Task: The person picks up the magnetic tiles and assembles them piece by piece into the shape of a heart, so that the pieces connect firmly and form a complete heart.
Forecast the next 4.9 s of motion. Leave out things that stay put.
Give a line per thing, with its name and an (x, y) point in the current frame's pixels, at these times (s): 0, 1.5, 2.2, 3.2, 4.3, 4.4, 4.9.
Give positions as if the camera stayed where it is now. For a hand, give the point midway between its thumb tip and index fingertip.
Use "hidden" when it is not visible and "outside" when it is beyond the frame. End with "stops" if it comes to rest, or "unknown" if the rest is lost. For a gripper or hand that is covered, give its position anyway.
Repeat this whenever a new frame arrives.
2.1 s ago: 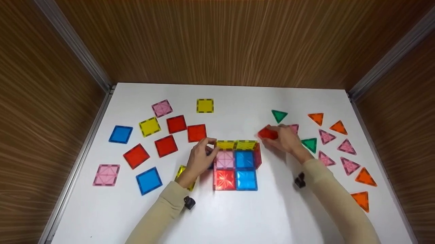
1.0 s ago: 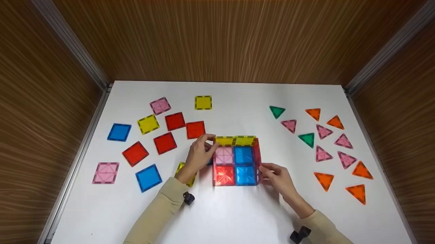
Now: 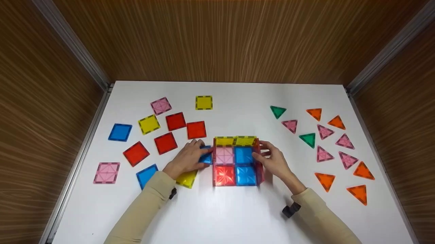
multicolored magnetic tile box: (236, 162) (244, 157) stops
red square tile: (259, 172) (257, 180) (252, 182) (234, 177) stops
blue square tile: (206, 155) (207, 166) (219, 164) (220, 146) stops
yellow square tile: (186, 177) (186, 177) (186, 177) (186, 177) (187, 174) (187, 174) (206, 166)
left hand: (216, 155) (212, 156) (222, 154) (225, 139) (196, 170) (196, 170) (212, 157)
right hand: (259, 146) (260, 138) (265, 142) (268, 145) stops

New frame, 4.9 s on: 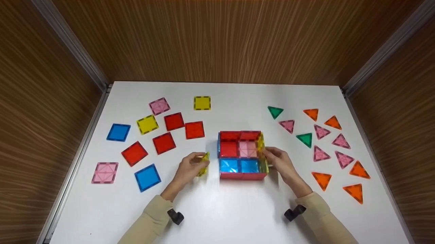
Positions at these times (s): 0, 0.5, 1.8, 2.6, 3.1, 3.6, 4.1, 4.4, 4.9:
multicolored magnetic tile box: (242, 156) (242, 155) (242, 155) (234, 155) (228, 154) stops
red square tile: (232, 176) (232, 176) (231, 176) (223, 176) (216, 174) stops
yellow square tile: (204, 165) (219, 165) (219, 164) (211, 164) (204, 164) stops
red square tile: (194, 130) (194, 130) (196, 129) (204, 125) (216, 140) stops
left hand: (211, 156) (223, 158) (203, 130) (212, 126) (224, 142) stops
right hand: (266, 147) (266, 147) (266, 147) (258, 146) (251, 145) stops

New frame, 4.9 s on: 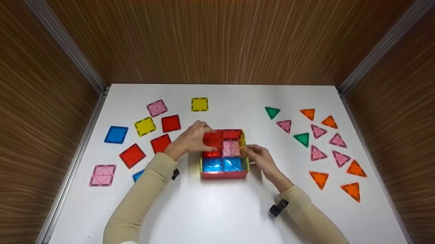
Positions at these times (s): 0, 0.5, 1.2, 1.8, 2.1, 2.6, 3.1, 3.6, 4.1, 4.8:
red square tile: (171, 123) (171, 123) (171, 123) (171, 123) (173, 122) (174, 124) (189, 119) (217, 124) (231, 136) (234, 140)
left hand: (221, 140) (220, 142) (220, 141) (189, 122) (180, 121) (180, 124) (196, 119) (224, 127) (239, 138) (241, 142)

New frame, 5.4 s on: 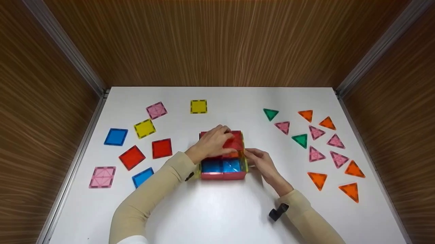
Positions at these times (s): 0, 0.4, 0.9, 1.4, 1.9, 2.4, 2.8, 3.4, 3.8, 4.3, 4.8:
red square tile: (162, 148) (162, 148) (163, 148) (164, 149) (176, 145) (203, 158) (212, 164) stops
left hand: (238, 143) (204, 136) (172, 146) (170, 149) (182, 147) (209, 158) (218, 166) (218, 164) (211, 145) (195, 114) (199, 114)

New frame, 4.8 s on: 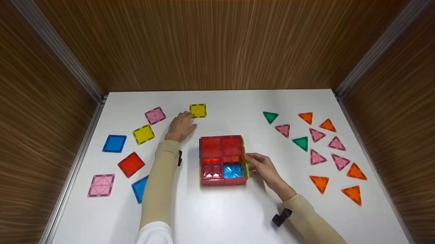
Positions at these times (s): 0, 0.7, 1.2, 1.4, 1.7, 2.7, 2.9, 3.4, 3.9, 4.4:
yellow square tile: (198, 110) (192, 119) (188, 126) (189, 125) (189, 125) (186, 129) (189, 131) (221, 152) (235, 165) (236, 167)
left hand: (199, 119) (194, 130) (193, 131) (195, 127) (195, 126) (192, 131) (196, 133) (225, 154) (240, 168) (240, 168)

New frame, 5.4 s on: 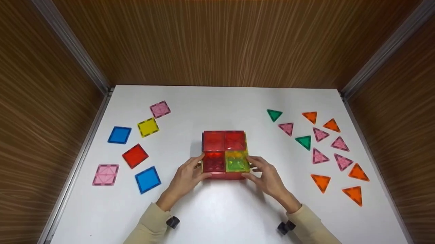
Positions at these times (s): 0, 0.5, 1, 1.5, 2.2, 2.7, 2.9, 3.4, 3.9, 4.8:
multicolored magnetic tile box: (225, 155) (214, 138) (206, 122) (204, 116) stops
red square tile: (215, 176) (204, 157) (196, 138) (195, 132) stops
red square tile: (214, 141) (204, 124) (196, 108) (195, 102) stops
red square tile: (235, 140) (224, 125) (215, 108) (214, 103) stops
red square tile: (214, 162) (202, 142) (195, 125) (194, 119) stops
yellow square tile: (237, 161) (225, 143) (215, 125) (214, 118) stops
orange triangle tile: (321, 182) (321, 182) (321, 182) (321, 182) (321, 182) (321, 182) (320, 181) (320, 180) (272, 167) (231, 170)
left hand: (212, 162) (200, 144) (193, 126) (192, 120) stops
right hand: (246, 164) (234, 146) (224, 127) (222, 121) (264, 149) (313, 172) (320, 177) (319, 178) (272, 167) (237, 166)

